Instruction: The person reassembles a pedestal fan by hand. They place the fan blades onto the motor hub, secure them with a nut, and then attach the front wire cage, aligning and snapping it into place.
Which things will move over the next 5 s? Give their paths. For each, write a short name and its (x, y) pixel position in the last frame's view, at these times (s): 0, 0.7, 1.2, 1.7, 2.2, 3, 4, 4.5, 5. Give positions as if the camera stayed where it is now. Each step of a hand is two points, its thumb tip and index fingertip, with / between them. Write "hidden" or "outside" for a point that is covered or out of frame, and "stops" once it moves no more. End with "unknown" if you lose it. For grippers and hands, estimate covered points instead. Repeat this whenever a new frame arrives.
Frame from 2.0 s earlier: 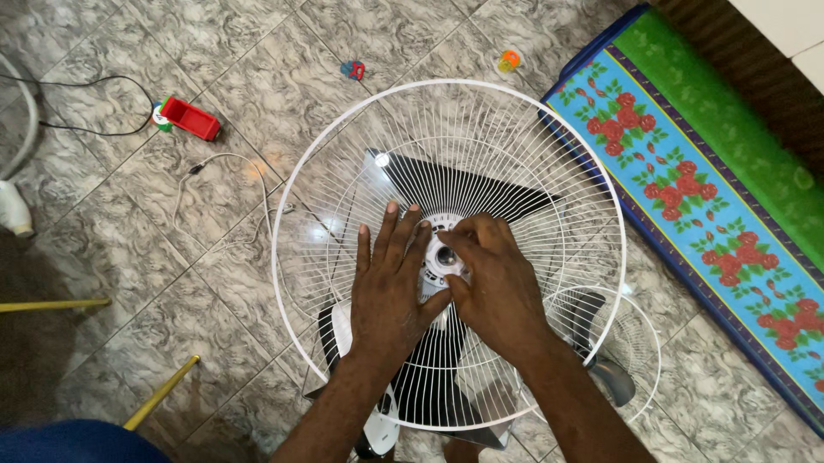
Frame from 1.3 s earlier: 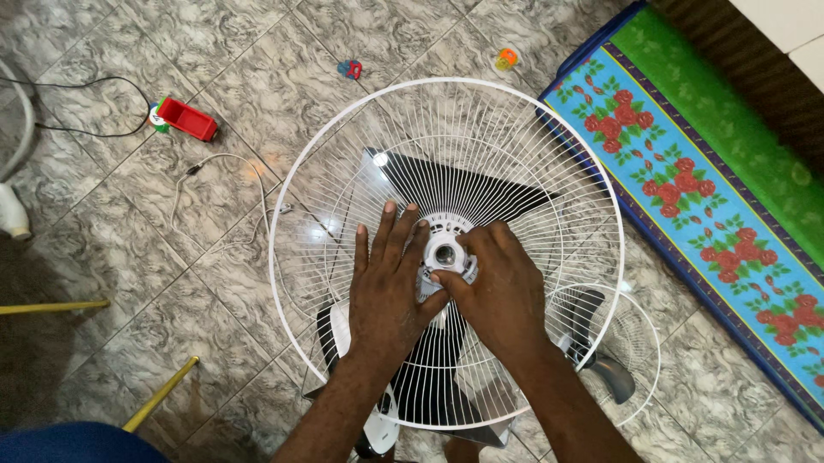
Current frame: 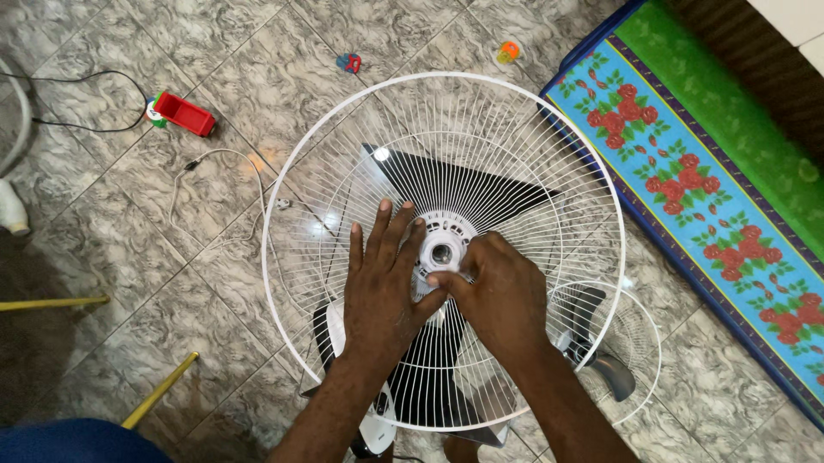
white fan head with rear wire grille: (443, 252) (442, 252) (440, 254) (440, 255) (441, 257) (438, 257) (427, 251) (410, 245) (411, 250)
white plastic lock nut: (442, 253) (441, 254) (439, 255) (439, 256) (441, 257) (439, 258) (437, 255) (491, 273) (491, 273)
left hand: (448, 292)/(418, 227) (452, 291)/(415, 226) (449, 294)/(415, 226) (447, 293)/(418, 225) (446, 296)/(418, 229) (452, 291)/(417, 229) (447, 290)/(418, 227) (441, 301)/(415, 231) (448, 323)/(436, 253)
right hand: (432, 285)/(469, 276) (446, 287)/(463, 238) (446, 281)/(463, 257) (425, 279)/(439, 227) (435, 278)/(449, 239) (440, 282)/(453, 250) (437, 293)/(469, 254) (534, 314)/(581, 285) (537, 325)/(566, 305)

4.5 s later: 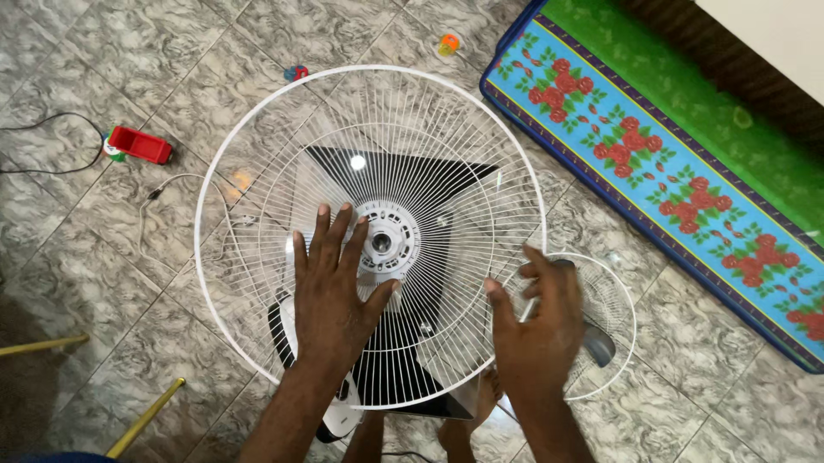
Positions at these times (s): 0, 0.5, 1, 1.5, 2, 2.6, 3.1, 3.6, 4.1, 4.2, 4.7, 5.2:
white fan head with rear wire grille: (375, 239) (376, 245) (403, 251) (377, 247) (377, 245) (377, 245) (377, 245) (377, 245) (377, 245) (377, 245) (377, 245) (427, 276)
dark grey three-blade fan propeller: (566, 322) (566, 322) (566, 322) (566, 322) (566, 322) (566, 322) (569, 327) (587, 331) (623, 331) (626, 330) (557, 328) (529, 324)
black blade cap nut: hidden hidden (556, 318) (556, 318) (556, 318) (556, 318) (566, 332) (587, 338) hidden hidden hidden hidden
left hand: (398, 288)/(361, 223) (407, 307)/(384, 241) (444, 322)/(439, 263) (471, 329)/(474, 288) (570, 370)/(574, 333) (529, 322)/(526, 314) (552, 328)/(545, 327) (567, 329)/(558, 326) (607, 327)/(602, 321) (604, 328)/(597, 325) (525, 323)/(518, 314) (447, 292)/(457, 253)
right hand: (484, 287)/(522, 252) (500, 298)/(528, 276) (491, 298)/(511, 283) (506, 300)/(513, 291) (560, 341)/(567, 328) (559, 344)/(575, 330) (558, 343)/(568, 326) (583, 337)/(592, 330) (614, 370)/(617, 353) (611, 359)/(610, 350) (549, 323)/(534, 317) (534, 327)/(519, 321)

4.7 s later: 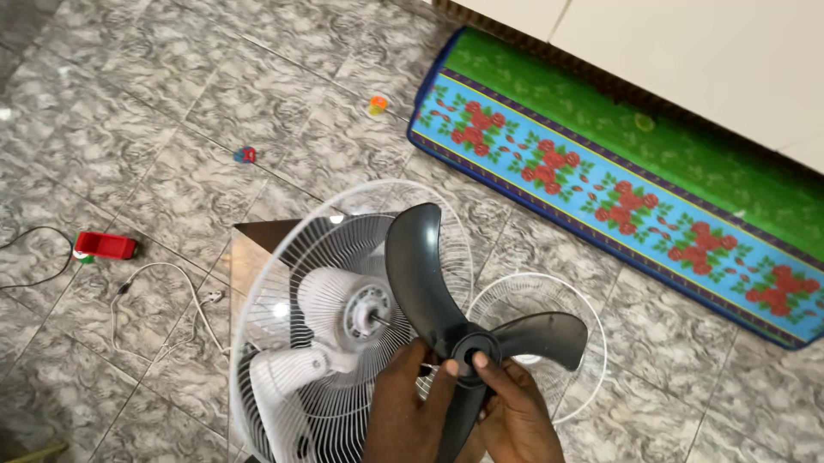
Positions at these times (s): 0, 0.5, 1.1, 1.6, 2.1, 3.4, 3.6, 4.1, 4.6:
white fan head with rear wire grille: (360, 318) (361, 332) (373, 328) (367, 318) (350, 303) (344, 296) (345, 297) (323, 295) (323, 295)
dark grey three-blade fan propeller: (476, 356) (461, 356) (449, 338) (442, 328) (411, 316) (359, 312) (359, 310) (353, 306) (340, 302)
left hand: (449, 357)/(445, 349) (371, 342)/(374, 301) (378, 344)/(384, 323) (277, 335)/(256, 285) (201, 319)/(216, 295) (184, 327)/(205, 303) (184, 328)/(204, 304) (223, 332)/(190, 305) (350, 340)/(311, 279)
right hand: (482, 351)/(471, 349) (471, 358)/(459, 356) (462, 345)/(457, 343) (449, 330)/(432, 320) (421, 318)/(422, 324) (368, 318)/(364, 312) (369, 318)/(368, 310) (359, 314)/(363, 316) (361, 319)/(368, 311)

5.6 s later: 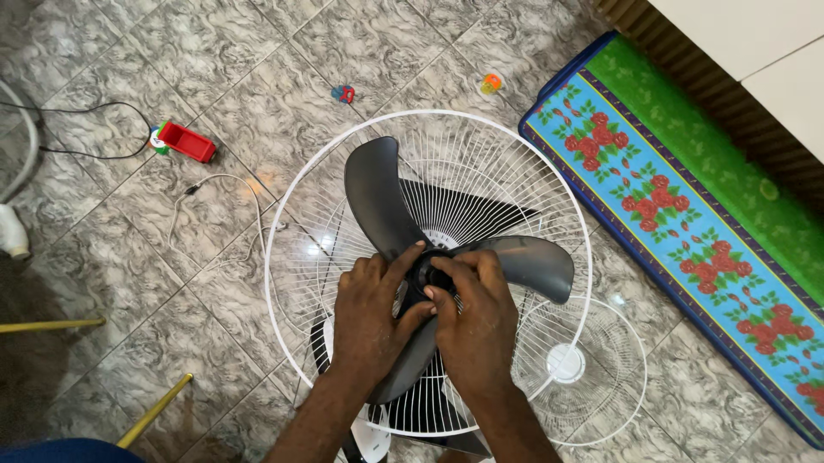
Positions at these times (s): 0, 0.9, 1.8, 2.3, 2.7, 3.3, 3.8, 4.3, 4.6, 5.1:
right hand: (427, 289)/(437, 263) (436, 295)/(441, 263) (428, 291)/(445, 267) (428, 289)/(447, 262) (423, 302)/(457, 264) (424, 289)/(443, 265) (427, 294)/(433, 264) (431, 292)/(428, 261) (422, 287)/(441, 264) (423, 288)/(436, 260)

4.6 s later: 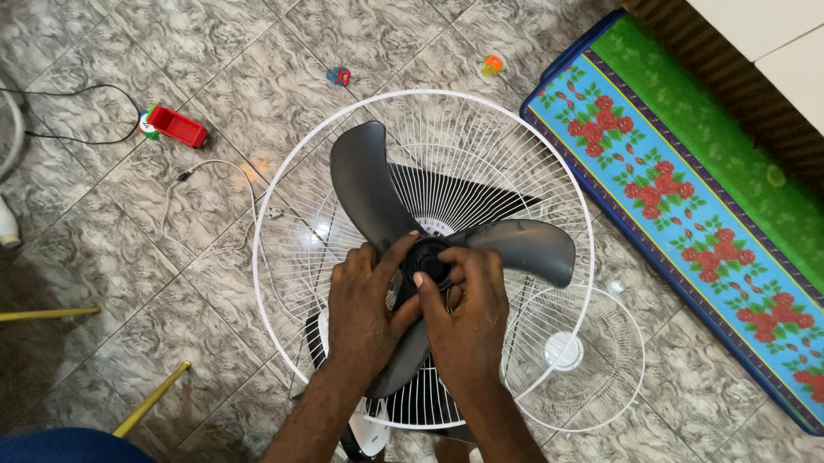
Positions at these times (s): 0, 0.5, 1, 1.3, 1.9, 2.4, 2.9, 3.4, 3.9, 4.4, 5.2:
right hand: (421, 279)/(441, 256) (422, 280)/(436, 252) (421, 286)/(430, 254) (415, 283)/(439, 259) (416, 281)/(437, 256) (417, 279)/(436, 254) (418, 282)/(432, 254) (416, 281)/(432, 253) (414, 282)/(432, 254) (418, 286)/(427, 254) (404, 282)/(437, 262)

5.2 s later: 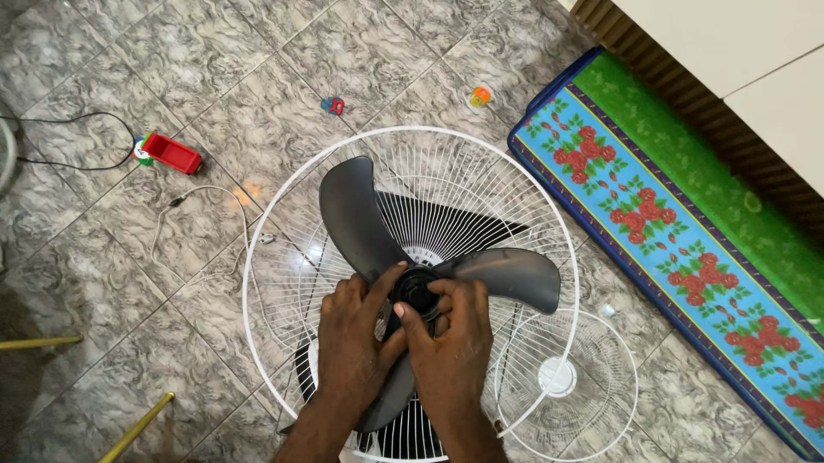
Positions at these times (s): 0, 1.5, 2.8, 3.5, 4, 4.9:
right hand: (399, 307)/(431, 287) (406, 310)/(428, 279) (401, 302)/(427, 267) (425, 303)/(405, 273) (420, 299)/(417, 265) (421, 307)/(408, 271)

